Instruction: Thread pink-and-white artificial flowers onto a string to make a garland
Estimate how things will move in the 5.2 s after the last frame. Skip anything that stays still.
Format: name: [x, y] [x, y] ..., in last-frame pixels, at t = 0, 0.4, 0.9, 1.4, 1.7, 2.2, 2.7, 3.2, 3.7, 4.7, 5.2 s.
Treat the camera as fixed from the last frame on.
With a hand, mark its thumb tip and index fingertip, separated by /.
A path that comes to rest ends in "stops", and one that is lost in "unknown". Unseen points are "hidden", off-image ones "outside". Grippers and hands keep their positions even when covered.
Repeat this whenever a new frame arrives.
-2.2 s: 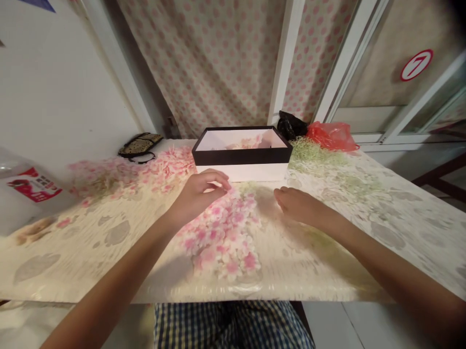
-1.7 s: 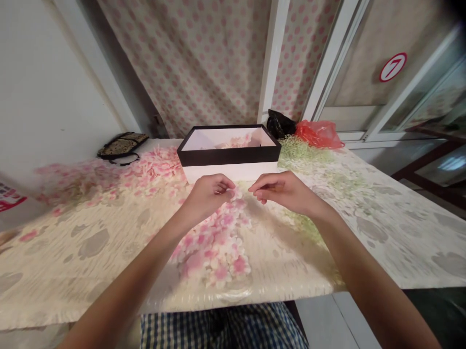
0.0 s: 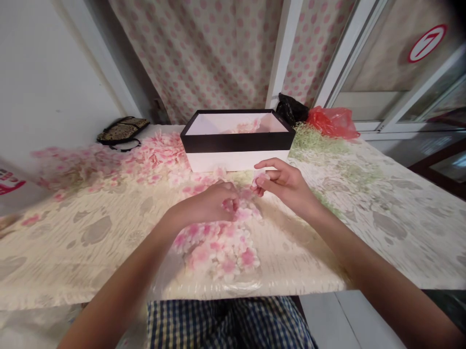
pink-and-white artificial flower: [257, 184] [256, 184] [255, 186] [249, 193] [251, 191] [251, 192] [254, 192] [258, 189] [275, 165] stops
thin white string: hidden hidden hidden hidden hidden hidden hidden hidden [251, 170] [250, 168] [259, 152]
right hand: [256, 179]/[256, 172] [255, 183]/[260, 182] [255, 184]/[259, 183] [255, 197]/[253, 198] [257, 195]/[256, 197] [255, 196]/[262, 199] [255, 193]/[255, 193] [264, 190]/[259, 190] [279, 164]/[277, 164] [274, 164]/[271, 163] [270, 164]/[273, 163]

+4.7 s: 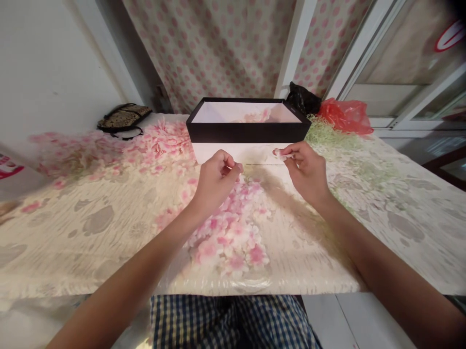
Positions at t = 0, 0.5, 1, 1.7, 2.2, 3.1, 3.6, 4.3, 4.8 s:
pink-and-white artificial flower: [284, 155] [286, 154] [282, 166] [276, 186] [273, 195] [284, 167] [277, 193] [295, 237] [295, 237]
thin white string: [261, 160] [272, 142] [264, 169] hidden hidden hidden hidden hidden hidden
left hand: [239, 168]/[233, 170] [238, 171]/[242, 166] [254, 179]/[262, 178] [262, 187]/[265, 192] [265, 196]/[265, 203] [259, 180]/[264, 174] [258, 179]/[247, 188] [271, 217]/[264, 220] [250, 200]/[258, 198]
right hand: [287, 156]/[284, 155] [283, 156]/[287, 155] [279, 170]/[280, 165] [272, 194]/[274, 191] [273, 199]/[275, 197] [274, 175]/[279, 172] [307, 165]/[297, 164] [303, 188]/[294, 192] [297, 174]/[286, 174]

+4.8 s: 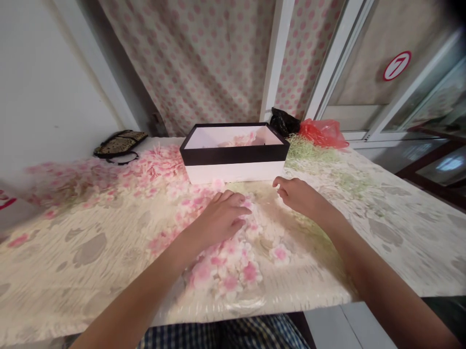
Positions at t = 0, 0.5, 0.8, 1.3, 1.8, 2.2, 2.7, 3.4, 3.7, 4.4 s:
left hand: [243, 218]/[250, 216] [243, 202]/[243, 201] [247, 203]/[245, 194] [242, 199]/[245, 192] [245, 201]/[245, 193] [245, 202]/[247, 195] [245, 204]/[252, 198] [234, 201]/[243, 200] [252, 206]/[246, 213] [250, 207]/[244, 209]
right hand: [285, 190]/[276, 190] [261, 193]/[258, 194] [252, 205]/[253, 202] [253, 206]/[254, 204] [252, 208]/[256, 206] [255, 211]/[258, 208] [250, 209]/[251, 199] [249, 207]/[251, 195] [250, 206]/[254, 201] [251, 206]/[256, 206]

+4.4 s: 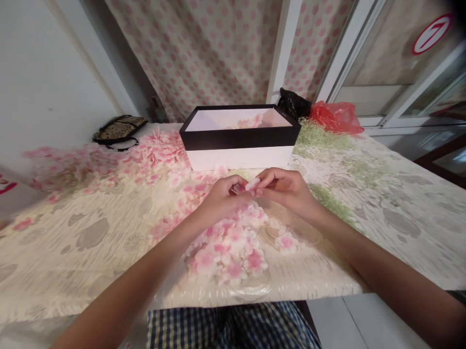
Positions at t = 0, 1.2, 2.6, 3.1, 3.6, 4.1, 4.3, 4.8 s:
pink-and-white artificial flower: [253, 184] [255, 186] [259, 189] [258, 191] [257, 190] [253, 187] [253, 188] [270, 175]
left hand: [255, 194]/[249, 196] [249, 188]/[253, 192] [244, 180]/[245, 179] [239, 184]/[247, 186] [251, 184]/[251, 182] [252, 194]/[257, 175] [251, 196]/[257, 175] [266, 217]/[272, 218]
right hand: [256, 192]/[262, 192] [255, 189]/[262, 188] [256, 193]/[261, 187] [258, 192]/[264, 195] [257, 192]/[261, 193] [256, 195]/[263, 195] [257, 196]/[262, 197] [262, 179]/[268, 177]

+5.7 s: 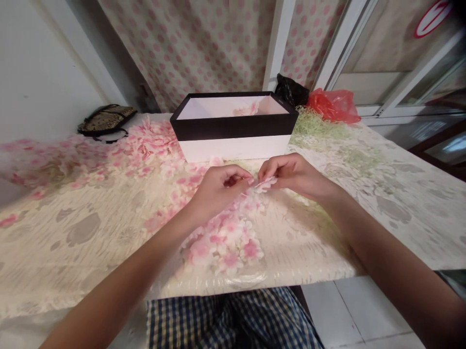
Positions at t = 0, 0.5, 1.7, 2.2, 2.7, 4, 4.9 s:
pink-and-white artificial flower: [253, 204] [250, 205] [258, 193] [278, 245] [280, 249] [291, 243] [291, 243]
pink-and-white artificial flower: [265, 183] [263, 190] [255, 168] [298, 227] stops
pink-and-white artificial flower: hidden hidden hidden hidden hidden [248, 173] [265, 168]
left hand: [255, 180]/[255, 184] [256, 188]/[256, 192] [249, 169]/[251, 171] [266, 211]/[282, 202] [279, 256]/[273, 249] [250, 173]/[242, 180] [257, 213]/[254, 204]
right hand: [265, 186]/[270, 180] [261, 191]/[265, 191] [282, 172]/[281, 169] [293, 189]/[287, 192] [288, 185]/[277, 185] [260, 173]/[262, 171] [262, 170]/[261, 170]

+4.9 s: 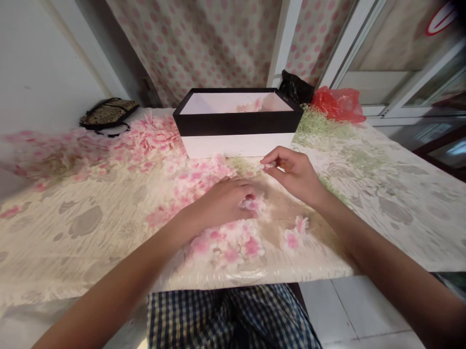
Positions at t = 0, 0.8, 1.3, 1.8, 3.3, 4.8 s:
pink-and-white artificial flower: [268, 166] [260, 176] stops
left hand: [259, 210]/[256, 202] [254, 173]/[252, 177] [253, 176]/[255, 178] [252, 181]/[256, 178] [256, 180]/[256, 184] [257, 178]/[258, 184]
right hand: [265, 168]/[264, 167] [260, 184]/[263, 183] [260, 182]/[263, 184] [259, 181]/[261, 180] [261, 186]/[261, 186] [258, 186]/[262, 172]

